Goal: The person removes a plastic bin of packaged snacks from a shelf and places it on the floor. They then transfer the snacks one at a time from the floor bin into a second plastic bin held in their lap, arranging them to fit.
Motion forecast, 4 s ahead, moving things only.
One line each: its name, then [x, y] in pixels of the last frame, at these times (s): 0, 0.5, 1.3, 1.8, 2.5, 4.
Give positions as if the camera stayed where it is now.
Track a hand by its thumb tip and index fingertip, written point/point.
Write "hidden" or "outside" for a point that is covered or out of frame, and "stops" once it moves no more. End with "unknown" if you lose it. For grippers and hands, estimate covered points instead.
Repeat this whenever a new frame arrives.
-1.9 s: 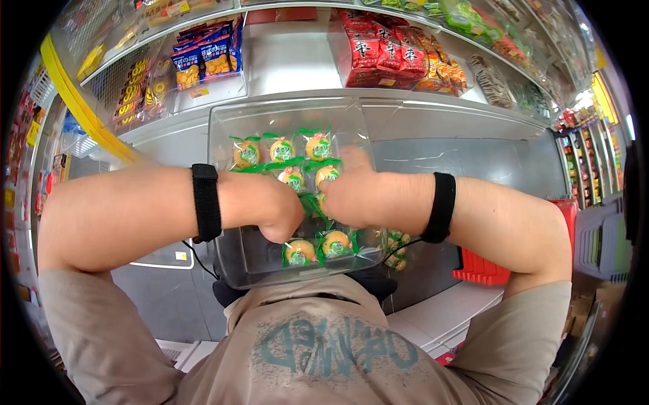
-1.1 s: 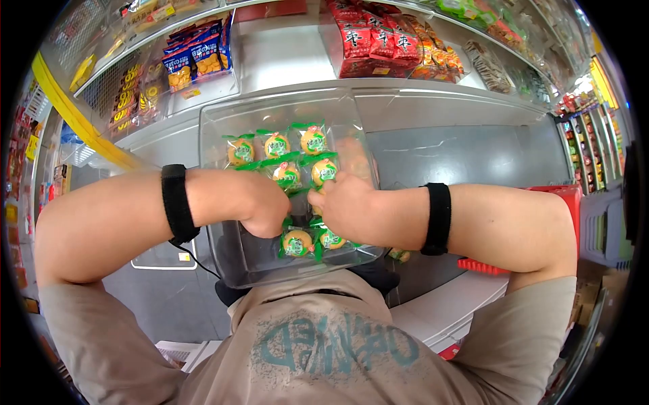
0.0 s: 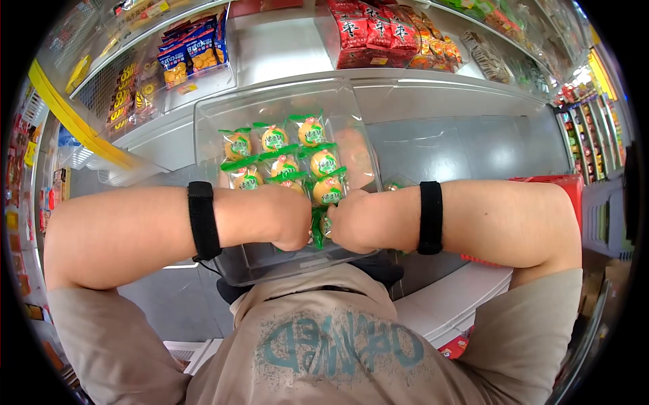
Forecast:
clear plastic bin: [286, 179] [286, 179] [286, 179] [286, 179] [286, 179] [300, 185]
green-wrapped pastry: [306, 233] [309, 242] [290, 248] [294, 235] [303, 239] [305, 243]
green-wrapped pastry: [326, 226] [331, 235] [333, 227] [334, 233] [343, 232] [343, 232]
left hand: [297, 236]/[285, 226] [292, 255]/[308, 228] [280, 261]/[276, 236] [274, 247]/[274, 224] [281, 257]/[292, 241] [302, 278]/[314, 258]
right hand: [373, 240]/[352, 231] [370, 249]/[359, 237] [366, 247]/[365, 244] [367, 245]/[364, 242] [409, 193]/[396, 172] [405, 240]/[404, 236]

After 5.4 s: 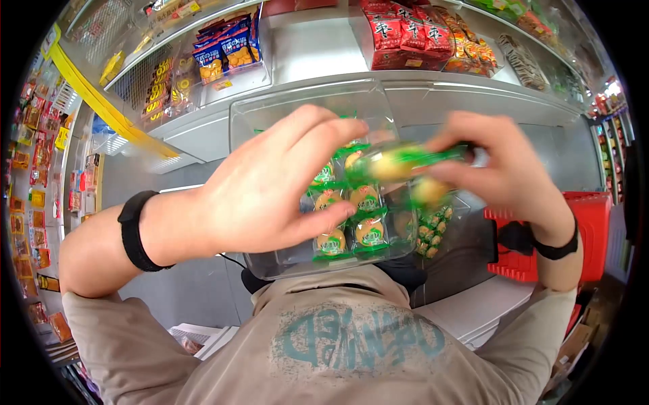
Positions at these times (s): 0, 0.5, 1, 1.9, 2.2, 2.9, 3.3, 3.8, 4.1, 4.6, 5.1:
clear plastic bin: [320, 182] [320, 182] [320, 182] [320, 182] [320, 182] [321, 180] [326, 180] [332, 181] stops
green-wrapped pastry: [390, 164] [294, 215] [290, 212] [277, 211] [278, 212] [292, 209] stops
green-wrapped pastry: [429, 190] [334, 190] [316, 213] [288, 247] [294, 246] stops
left hand: [340, 203]/[362, 134] [283, 216]/[289, 204] [269, 213]/[283, 202] [260, 186]/[269, 169] [255, 205]/[264, 195] [270, 173]/[278, 151] [239, 131]/[245, 89] [246, 129]/[250, 92] [258, 120]/[251, 89] [254, 121]/[246, 90] [260, 126]/[258, 74]
right hand: [437, 171]/[435, 156] [318, 185]/[322, 160] [312, 211]/[309, 194] [307, 249]/[285, 245] [311, 235]/[296, 227] [397, 176]/[410, 172] [402, 187]/[420, 188] [460, 173]/[466, 172] [424, 221]/[437, 215] [427, 218]/[440, 216] [478, 177]/[494, 167]

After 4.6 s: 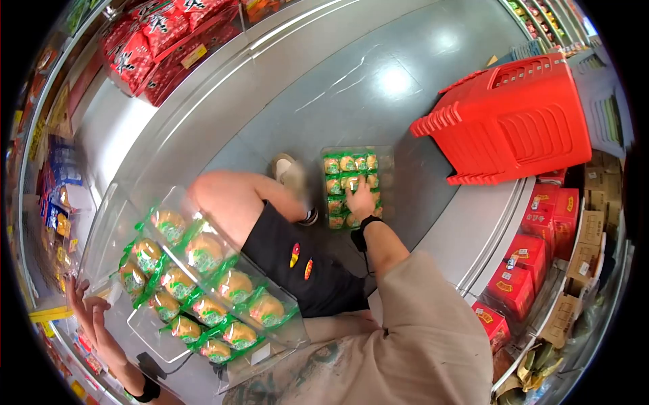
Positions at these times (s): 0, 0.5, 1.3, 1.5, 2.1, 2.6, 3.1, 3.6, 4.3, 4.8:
green-wrapped pastry: hidden [375, 127] [131, 276] [144, 265] [132, 259] [131, 260] [132, 266] [128, 271] stops
green-wrapped pastry: hidden [357, 169] [135, 319] [140, 308] [127, 279] [135, 259] [141, 262] stops
left hand: [96, 306]/[72, 278] [99, 319]/[59, 291] [109, 328]/[95, 316] [120, 309]/[114, 295] [146, 323]/[130, 295] [148, 322]/[137, 298] [150, 325]/[133, 298] [145, 325]/[121, 282] [143, 315]/[126, 267] [146, 320]/[125, 274]
right hand: [347, 190]/[361, 176] [363, 152]/[384, 117] [115, 343]/[97, 284] [120, 328]/[110, 279] [158, 300]/[120, 282] [168, 282]/[143, 275] [142, 347]/[99, 322] [363, 146]/[369, 148] [326, 169]/[342, 154] [329, 167]/[341, 157]

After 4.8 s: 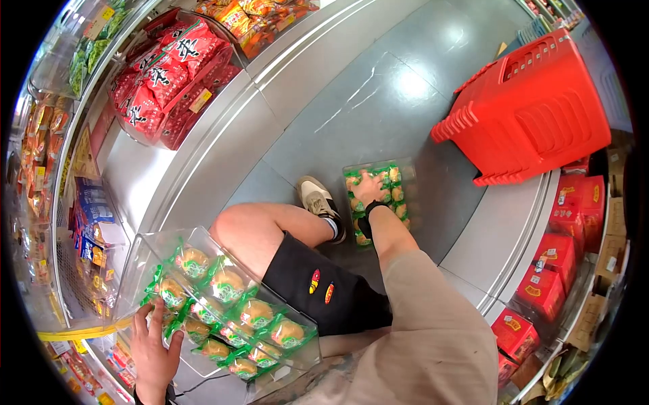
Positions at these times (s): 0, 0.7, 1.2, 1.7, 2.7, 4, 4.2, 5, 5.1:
green-wrapped pastry: hidden [368, 183] [203, 305] [173, 293] [193, 262] [197, 268] stops
green-wrapped pastry: hidden [380, 190] [225, 283] [163, 254] [217, 300] [184, 322] [175, 338] [189, 340] [189, 340]
left hand: [177, 339]/[158, 301] [168, 363]/[149, 331] [184, 395]/[105, 332] [172, 325]/[145, 304] [179, 300]/[174, 287] [124, 340]/[126, 326] [126, 337]/[127, 322] [164, 343]/[157, 316] [166, 342]/[158, 315]
right hand: [351, 186]/[362, 174] [369, 183]/[375, 182] [196, 347]/[167, 316] [169, 320]/[114, 295] [232, 341]/[214, 337] [198, 346]/[179, 345] [198, 373]/[172, 363] [369, 202]/[375, 185] [361, 210]/[368, 190]

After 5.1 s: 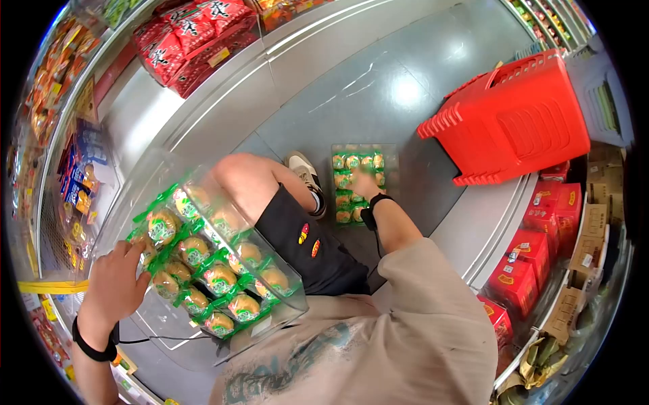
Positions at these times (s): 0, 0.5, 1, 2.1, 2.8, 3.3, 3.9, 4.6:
green-wrapped pastry: hidden hidden hidden [160, 272] [165, 263] [185, 257] stops
green-wrapped pastry: hidden hidden hidden [192, 263] [176, 231] [207, 246] [216, 232] [216, 232]
left hand: [144, 280]/[142, 247] [147, 272]/[135, 234] [153, 277]/[140, 239] [139, 319]/[102, 290] [144, 293]/[137, 274] [170, 304]/[173, 279] [200, 303]/[199, 253] [204, 293]/[201, 240]
right hand: [345, 188]/[353, 170] [345, 183]/[352, 172] [341, 202]/[349, 188] [187, 316]/[136, 273] [155, 262]/[151, 225] [202, 262]/[166, 239] [174, 264]/[171, 236] [364, 219]/[361, 207]

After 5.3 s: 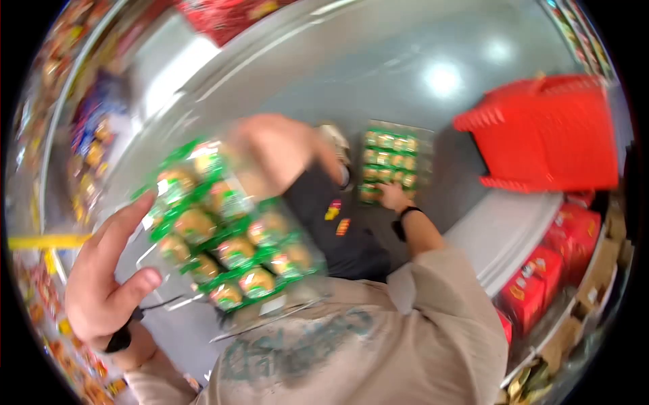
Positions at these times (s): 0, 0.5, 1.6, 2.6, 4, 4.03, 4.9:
green-wrapped pastry: hidden [405, 178] [186, 280] [184, 293] [168, 291] [168, 291] hidden
green-wrapped pastry: hidden hidden hidden hidden [395, 149] [403, 145] [230, 296]
left hand: [160, 282]/[142, 202] [59, 272]/[65, 227] [179, 305]/[172, 293] [195, 316]/[182, 300] [187, 340]/[175, 321] [184, 343]/[172, 324] [226, 308]/[202, 281]
right hand: [375, 197]/[376, 187] [402, 175]/[401, 168] [192, 278]/[187, 259] [182, 288]/[198, 243] [396, 155]/[408, 149] [404, 150]/[415, 143] [228, 283]/[204, 251]

